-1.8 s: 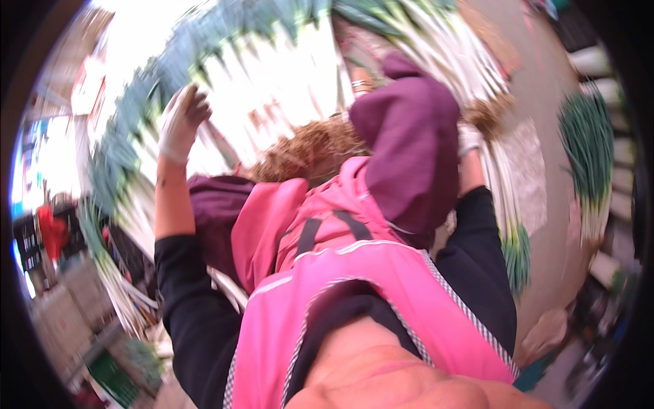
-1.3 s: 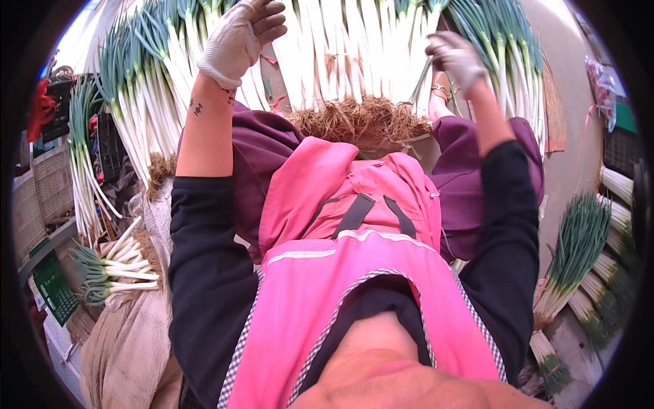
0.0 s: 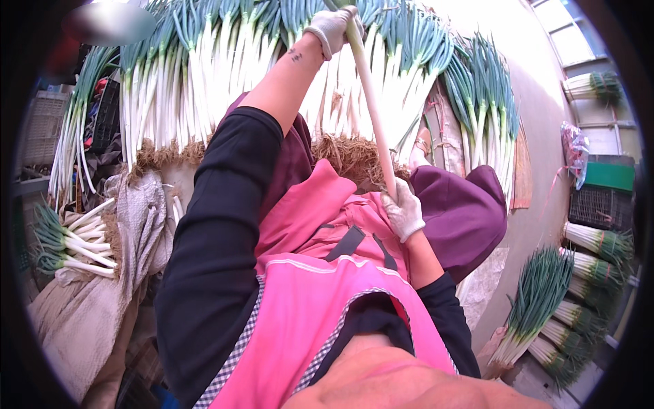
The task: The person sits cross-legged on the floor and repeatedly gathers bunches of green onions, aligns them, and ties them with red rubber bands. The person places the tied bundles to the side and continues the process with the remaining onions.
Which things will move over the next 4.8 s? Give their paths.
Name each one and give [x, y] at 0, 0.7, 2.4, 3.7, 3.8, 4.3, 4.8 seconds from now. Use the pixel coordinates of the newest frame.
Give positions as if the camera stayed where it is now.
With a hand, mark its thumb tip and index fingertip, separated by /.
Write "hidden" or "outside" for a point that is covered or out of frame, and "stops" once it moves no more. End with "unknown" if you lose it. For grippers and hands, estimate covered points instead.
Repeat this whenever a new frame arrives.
green onion with loose skin: [358, 51] [345, 47] [313, 59] [288, 71] [282, 71] [257, 53] [226, 68]
left hand: [355, 10]/[355, 16] [358, 17]/[347, 23] outside [248, 3]/[253, 5] [252, 6]/[255, 9] [241, 12]/[242, 16] [239, 71]/[235, 66]
right hand: [384, 191]/[390, 177] [352, 49]/[355, 58] [367, 134]/[371, 134] [388, 218]/[398, 199] [376, 201]/[385, 164] [387, 192]/[371, 183] [316, 209]/[309, 182]

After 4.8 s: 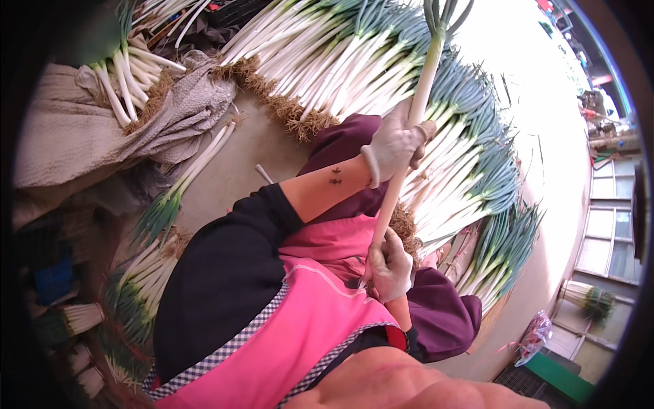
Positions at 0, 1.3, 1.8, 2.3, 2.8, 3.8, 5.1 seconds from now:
green onion: hidden hidden hidden [464, 179] [479, 192] [470, 147] [484, 133]
left hand: [432, 118]/[427, 108] [403, 50]/[410, 51] [437, 75]/[441, 81] [464, 184]/[459, 184] [491, 159]/[490, 164] [482, 159]/[475, 157] [496, 140]/[491, 134]
right hand: [373, 247]/[384, 224] [392, 221]/[391, 217] [393, 184]/[408, 183] [449, 207]/[440, 200] [425, 299]/[411, 290] [407, 237]/[409, 235] [425, 228]/[429, 223]

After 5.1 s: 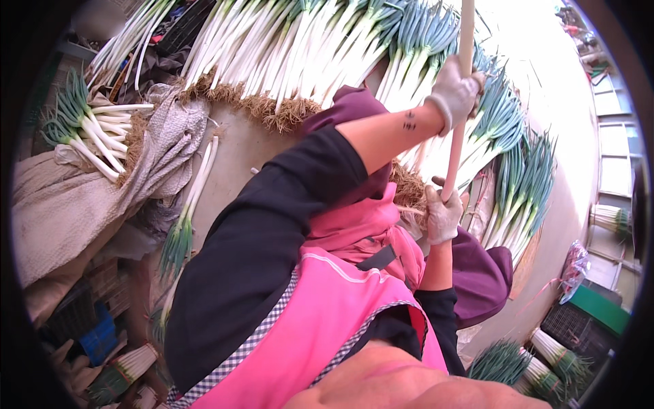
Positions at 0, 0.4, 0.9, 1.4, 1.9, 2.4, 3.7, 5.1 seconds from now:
green onion: [465, 70] [346, 47] hidden hidden hidden hidden hidden hidden
small bunch of green onions: hidden hidden hidden hidden hidden [443, 148] [428, 154] [344, 42]
left hand: [480, 75]/[473, 69] [371, 27]/[371, 29] [302, 90]/[293, 82] [325, 24]/[328, 22] [414, 54]/[419, 58] [438, 130]/[429, 128] [367, 223]/[365, 208] [323, 87]/[308, 77]
right hand: [430, 188]/[434, 181] [429, 200]/[429, 195] [407, 196]/[408, 191] [413, 162]/[412, 161] [393, 152]/[416, 144] [422, 166]/[424, 162] [453, 120]/[448, 114] [470, 104]/[466, 97]

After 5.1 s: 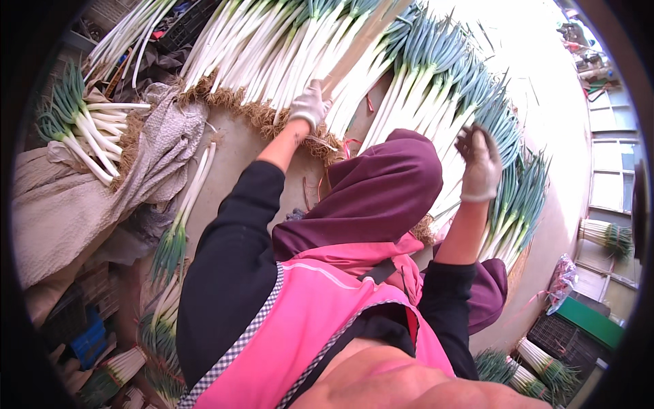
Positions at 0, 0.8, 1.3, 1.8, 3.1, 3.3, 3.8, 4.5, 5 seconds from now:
green onion: hidden hidden [431, 142] [469, 182] [307, 59] hidden hidden hidden hidden
thick green onion: hidden hidden hidden hidden hidden hidden [408, 122] [454, 181] [515, 245]
left hand: [327, 102]/[313, 90] [415, 47]/[423, 38] [440, 132]/[430, 126] [487, 147]/[483, 150] [310, 75]/[303, 62] [386, 29]/[384, 21] [413, 61]/[415, 61] [473, 152]/[470, 157] [485, 238]/[496, 223]
right hand: [477, 135]/[472, 126] [405, 169]/[409, 168] [405, 166]/[411, 161] [422, 262]/[423, 251] [419, 196]/[420, 193] [398, 162]/[401, 160] [382, 158]/[383, 151] [431, 240]/[423, 233] [513, 244]/[515, 244]

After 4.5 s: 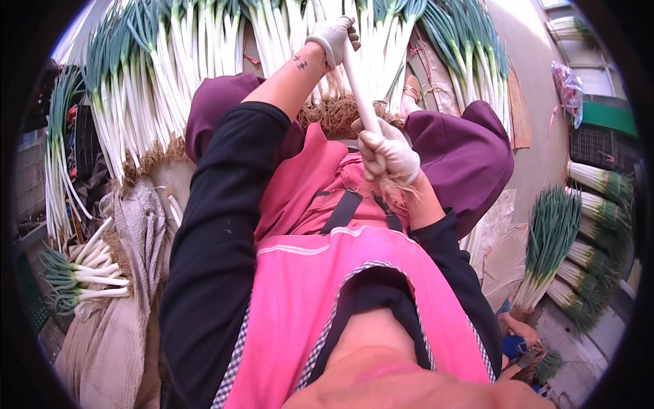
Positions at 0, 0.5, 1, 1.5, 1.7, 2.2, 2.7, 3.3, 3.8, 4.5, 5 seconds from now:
thick green onion: [347, 56] [472, 70] [524, 239] [482, 236] hidden hidden hidden hidden hidden hidden hidden
green onion: hidden hidden hidden hidden hidden hidden [352, 39] [371, 47] [338, 18] [171, 61] hidden
left hand: [351, 17]/[353, 24] [432, 85]/[431, 61] [359, 18]/[354, 11] [315, 32]/[311, 27] [321, 15]/[316, 10] [266, 57]/[259, 48] [307, 50]/[298, 41] [380, 18]/[385, 25] outside/[347, 4] [177, 50]/[170, 46] [177, 91]/[168, 83]
right hand: [364, 128]/[356, 126] [462, 68]/[469, 68] [533, 261]/[529, 257] [496, 218]/[493, 214] [536, 166]/[534, 156] [350, 75]/[357, 74] [345, 70]/[346, 68] [362, 98]/[362, 97] [356, 139]/[356, 133] [363, 110]/[362, 109] [341, 89]/[341, 88]

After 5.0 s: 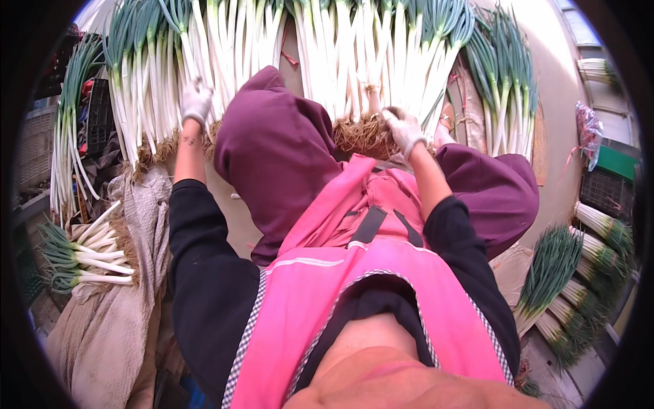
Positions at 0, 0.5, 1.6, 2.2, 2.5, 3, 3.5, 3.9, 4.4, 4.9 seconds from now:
green onion: hidden [352, 57] [553, 157] [494, 150] hidden hidden hidden hidden hidden hidden
green onion: hidden hidden hidden hidden hidden hidden [386, 66] [389, 40] [407, 61] [375, 61]
left hand: [209, 83]/[199, 72] [291, 14]/[299, 14] [489, 87]/[484, 79] [329, 36]/[335, 40] [320, 24]/[327, 26] outside/[365, 1] outside [381, 25]/[377, 34] [424, 27]/[418, 34] [371, 2]/[373, 12]
right hand: [384, 114]/[383, 111] [348, 96]/[359, 88] [520, 198]/[520, 178] [486, 183]/[489, 183] [509, 174]/[510, 175] [454, 79]/[452, 75] [371, 101]/[377, 99] [401, 93]/[385, 98] [395, 98]/[390, 99] [391, 159]/[388, 152]

